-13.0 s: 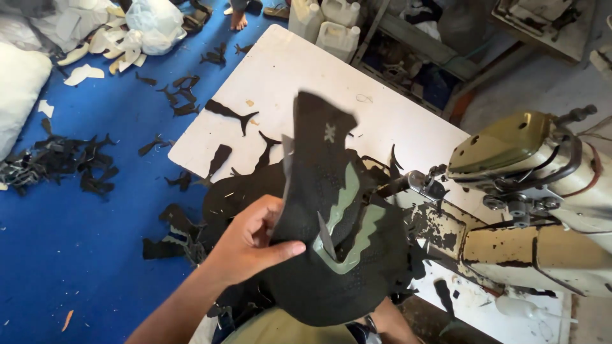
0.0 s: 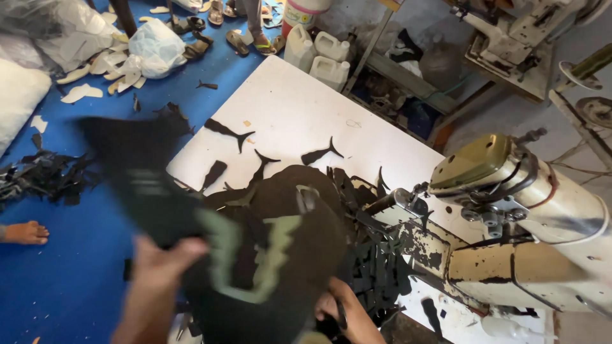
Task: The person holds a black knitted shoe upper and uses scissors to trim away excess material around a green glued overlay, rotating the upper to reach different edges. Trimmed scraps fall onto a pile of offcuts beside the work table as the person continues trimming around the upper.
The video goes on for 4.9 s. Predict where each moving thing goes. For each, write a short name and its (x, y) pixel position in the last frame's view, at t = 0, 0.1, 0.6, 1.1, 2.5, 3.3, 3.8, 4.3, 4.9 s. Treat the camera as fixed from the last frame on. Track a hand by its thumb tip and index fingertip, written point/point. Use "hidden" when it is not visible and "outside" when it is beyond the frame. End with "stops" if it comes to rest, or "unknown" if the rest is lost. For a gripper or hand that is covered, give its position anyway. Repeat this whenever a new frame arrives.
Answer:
black shoe upper with green overlay: (234, 268) (161, 288) (156, 236) stops
black shoe upper with green overlay: hidden hidden (264, 255) (317, 231) (239, 183) (249, 195) (253, 198) (266, 212) (271, 209)
metal scissors: (340, 313) (319, 282) (339, 273) (374, 283) (326, 307) (317, 272) hidden hidden (316, 272)
left hand: (203, 245)/(211, 225) (121, 236)/(110, 204) (215, 251)/(200, 239) (280, 251)/(263, 248) (264, 227)/(262, 211) (272, 239)/(268, 224) (280, 246)/(277, 233) (280, 254)/(279, 237) (266, 241)/(266, 227)
right hand: (307, 319)/(311, 324) (311, 301)/(314, 308) (328, 293)/(327, 301) (348, 303)/(340, 300) (309, 308)/(303, 282) (304, 324)/(296, 285) unknown

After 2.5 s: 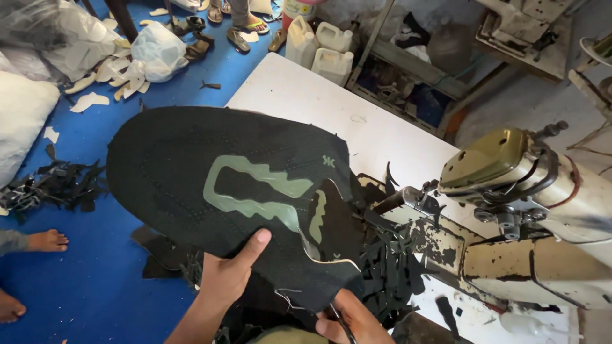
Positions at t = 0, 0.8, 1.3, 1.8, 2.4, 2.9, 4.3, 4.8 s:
black shoe upper with green overlay: (239, 191) (251, 203) (255, 206) (269, 219) (275, 215) (284, 221) (303, 230) (311, 242)
metal scissors: (337, 315) (326, 279) hidden hidden (326, 277) (329, 283) (322, 288) (320, 291)
left hand: (267, 238)/(264, 221) (276, 251)/(271, 233) (284, 257)/(281, 243) (284, 266)/(283, 247) (270, 252)/(271, 235) (279, 258)/(279, 240) (276, 248)/(277, 229) (280, 251)/(282, 215)
right hand: (319, 317)/(313, 288) (314, 334)/(305, 292) unknown

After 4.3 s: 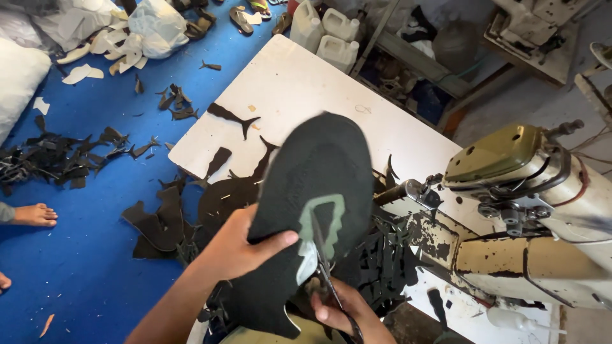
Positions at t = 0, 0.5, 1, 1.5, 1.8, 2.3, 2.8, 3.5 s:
black shoe upper with green overlay: (311, 215) (320, 227) (318, 216) (318, 219) (311, 222) (318, 236) (319, 236) (316, 226)
metal scissors: (325, 272) (326, 274) (332, 269) (333, 274) (328, 275) (334, 275) (331, 273) (339, 265)
left hand: (287, 230)/(287, 212) (292, 232)/(295, 198) (296, 237)/(296, 211) (294, 241)/(293, 222) (289, 235)/(291, 209) (298, 246)/(303, 211) (299, 245)/(305, 211) (299, 238)/(303, 209)
right hand: (315, 305)/(320, 305) (317, 310)/(320, 303) (319, 302)/(318, 301) (317, 307)/(312, 292) (320, 310)/(327, 313) (341, 320)/(311, 301) (321, 309)/(308, 276) (325, 306)/(321, 295)

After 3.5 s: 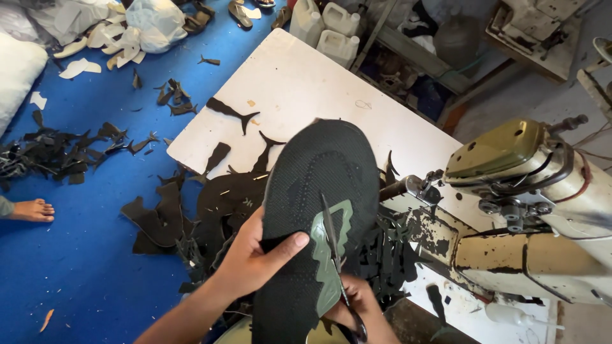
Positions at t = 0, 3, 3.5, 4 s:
black shoe upper with green overlay: (316, 225) (340, 246) (333, 261) (346, 245)
metal scissors: (338, 263) hidden hidden (328, 237)
left hand: (299, 236)/(303, 207) (316, 268)/(313, 246) (296, 249)/(299, 218) (309, 265)/(311, 234)

